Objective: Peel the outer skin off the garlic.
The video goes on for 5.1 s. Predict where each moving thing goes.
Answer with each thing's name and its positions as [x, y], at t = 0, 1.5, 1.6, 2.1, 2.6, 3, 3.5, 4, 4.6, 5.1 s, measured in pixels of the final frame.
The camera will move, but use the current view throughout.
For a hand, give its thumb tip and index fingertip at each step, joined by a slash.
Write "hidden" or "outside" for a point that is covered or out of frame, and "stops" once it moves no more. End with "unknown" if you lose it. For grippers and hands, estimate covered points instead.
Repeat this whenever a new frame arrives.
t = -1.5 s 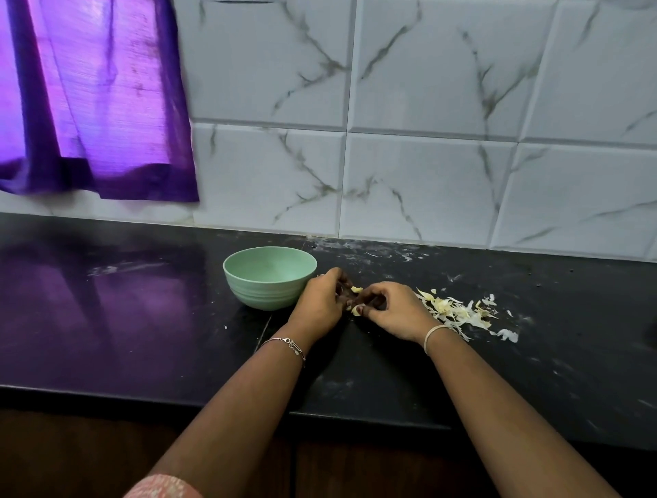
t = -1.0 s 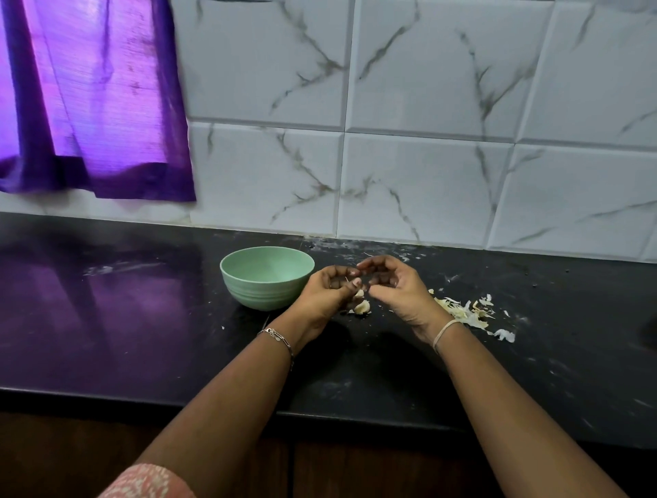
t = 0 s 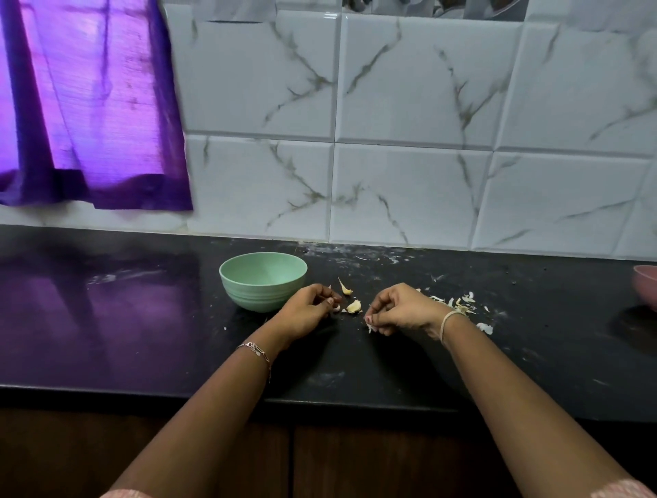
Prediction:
small whitish garlic clove: [370, 323] [368, 320] [372, 303] [446, 262] [412, 275] [378, 307] [369, 266] [371, 326] [371, 278] [391, 268]
left hand: [333, 300]/[340, 300] [333, 292]/[341, 287] [345, 288]/[349, 283] [400, 285]/[404, 281] [391, 278]/[393, 274] [338, 300]/[341, 297] [325, 301]/[334, 297] [320, 305]/[332, 291] [329, 308]/[347, 297] [338, 315]/[349, 306]
right hand: [368, 321]/[369, 321] [364, 316]/[367, 319] [370, 297]/[372, 300] [451, 255]/[448, 264] [414, 271]/[414, 273] [375, 299]/[379, 304] [368, 259]/[372, 262] [363, 309]/[371, 317] [365, 275]/[372, 277] [391, 264]/[390, 271]

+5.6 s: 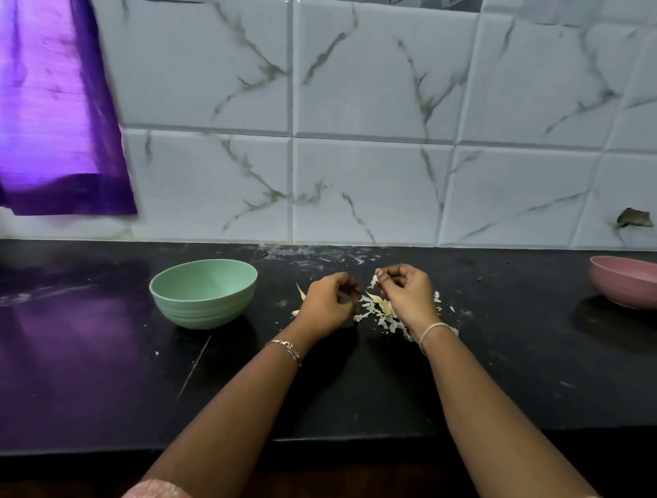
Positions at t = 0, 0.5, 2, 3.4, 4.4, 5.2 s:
small whitish garlic clove: [376, 277] [356, 281] [368, 277] [355, 278] [347, 273] [350, 273]
left hand: [345, 300]/[360, 293] [355, 286]/[351, 283] [357, 303]/[360, 302] [353, 281]/[358, 274] [347, 272]/[347, 269] [350, 275]/[349, 270]
right hand: [377, 271]/[378, 277] [361, 274]/[355, 277] [366, 278]/[368, 266] [356, 275]/[357, 280] [371, 281]/[373, 285] [364, 271]/[361, 274]

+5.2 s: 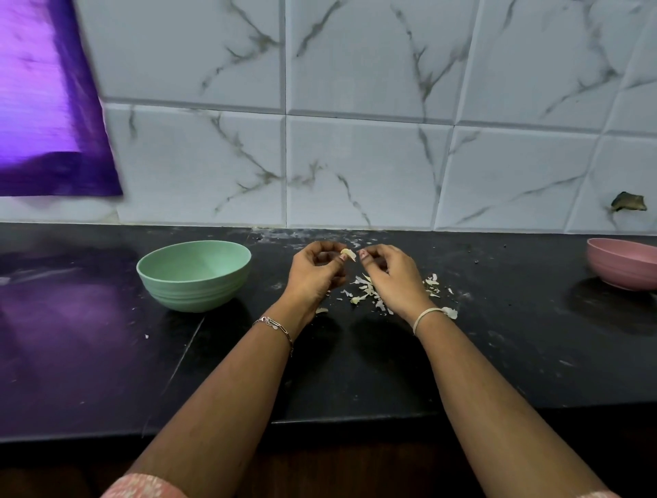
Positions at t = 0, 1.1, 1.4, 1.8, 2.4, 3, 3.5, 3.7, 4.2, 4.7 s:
left hand: [348, 256]/[347, 250] [352, 260]/[354, 259] [352, 262]/[358, 259] [356, 263]/[356, 261] [348, 261]/[352, 252] [350, 262]/[350, 263] [348, 258]/[344, 254] [350, 265]/[343, 258] [351, 265]/[347, 262] [350, 262]/[350, 255]
right hand: [362, 252]/[359, 256] [366, 256]/[362, 258] [369, 256]/[369, 259] [363, 258]/[362, 257] [370, 259]/[378, 269] [358, 262]/[359, 258] [377, 266]/[382, 275] [386, 269]/[383, 267] [383, 271]/[390, 277] [393, 274]/[390, 270]

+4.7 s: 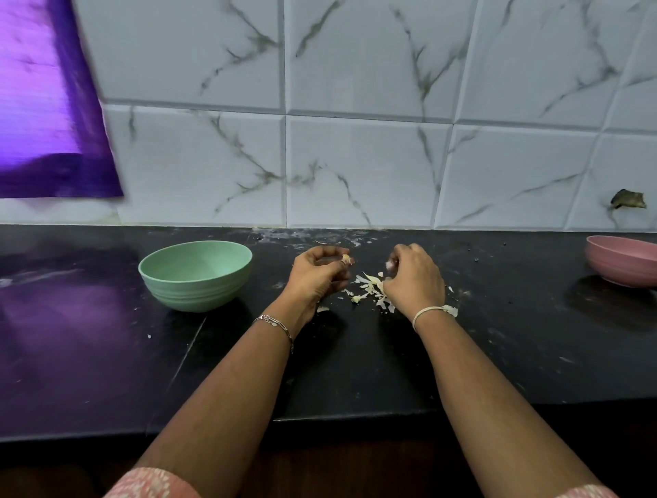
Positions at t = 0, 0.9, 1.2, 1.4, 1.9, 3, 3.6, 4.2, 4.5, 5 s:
small whitish garlic clove: [347, 260] [353, 264] [353, 268] [353, 268] [354, 266] [337, 255] [318, 238] [258, 231] hidden hidden
left hand: [350, 261]/[350, 254] [353, 263]/[352, 259] [353, 267]/[353, 263] [353, 266]/[353, 262] [354, 269]/[356, 261] [334, 246]/[334, 249] [318, 236]/[315, 235] [264, 230]/[252, 227] [218, 253]/[222, 245] [263, 233]/[264, 226]
right hand: [394, 273]/[390, 269] [351, 265]/[355, 269] [350, 268]/[356, 274] [349, 267]/[356, 273] [357, 272]/[359, 273] [376, 277]/[367, 275] [352, 283]/[362, 274] [324, 284]/[321, 278] [311, 289]/[303, 282] [316, 284]/[317, 279]

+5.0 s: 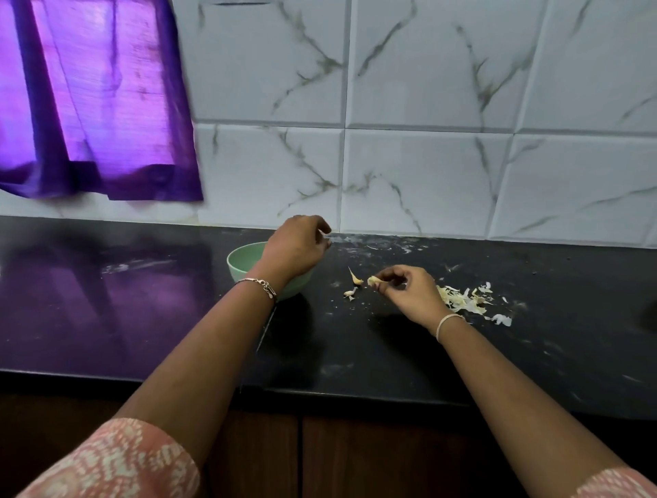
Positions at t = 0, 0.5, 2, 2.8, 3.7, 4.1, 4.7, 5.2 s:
plump pale yellow garlic clove: [374, 281] [384, 272] [396, 264] [383, 294] [386, 306] [389, 269] [393, 267] [397, 269]
left hand: [329, 237]/[329, 230] [377, 280]/[375, 282] [352, 269]/[359, 270] [351, 275]/[346, 278] [351, 287]/[353, 271] [389, 276]/[381, 271] [390, 264]/[395, 260] [396, 269]/[390, 263]
right hand: [372, 285]/[373, 280] [382, 273]/[381, 271] [398, 264]/[391, 259] [383, 288]/[386, 291] [385, 297]/[391, 300] [389, 264]/[388, 276] [396, 262]/[399, 263] [402, 261]/[398, 264]

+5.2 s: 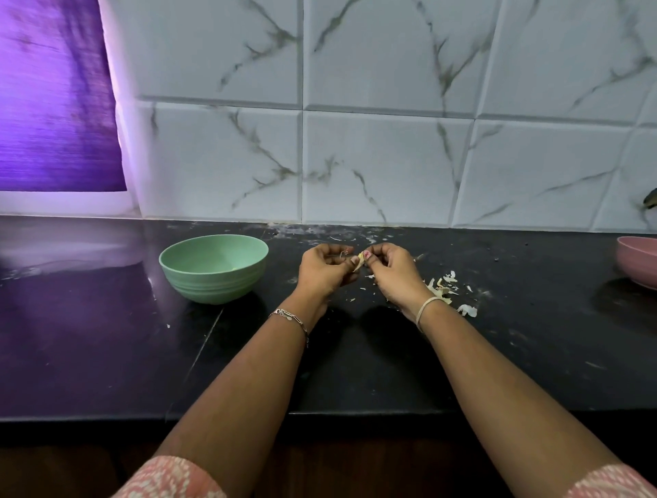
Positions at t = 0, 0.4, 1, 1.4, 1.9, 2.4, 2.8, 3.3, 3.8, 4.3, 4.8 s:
left hand: [357, 261]/[352, 254] [359, 263]/[356, 255] [362, 262]/[357, 252] [357, 259]/[361, 248] [357, 263]/[363, 253] [358, 261]/[364, 253] [362, 259]/[364, 252] [349, 259]/[362, 254] [353, 259]/[349, 253] [363, 267]/[362, 259] [362, 264]/[363, 261]
right hand: [364, 252]/[360, 255] [369, 253]/[364, 254] [363, 253]/[363, 256] [364, 257]/[362, 255] [362, 258]/[366, 261] [365, 255]/[367, 260] [388, 259]/[392, 267] [395, 275]/[397, 274] [366, 268]/[362, 265] stops

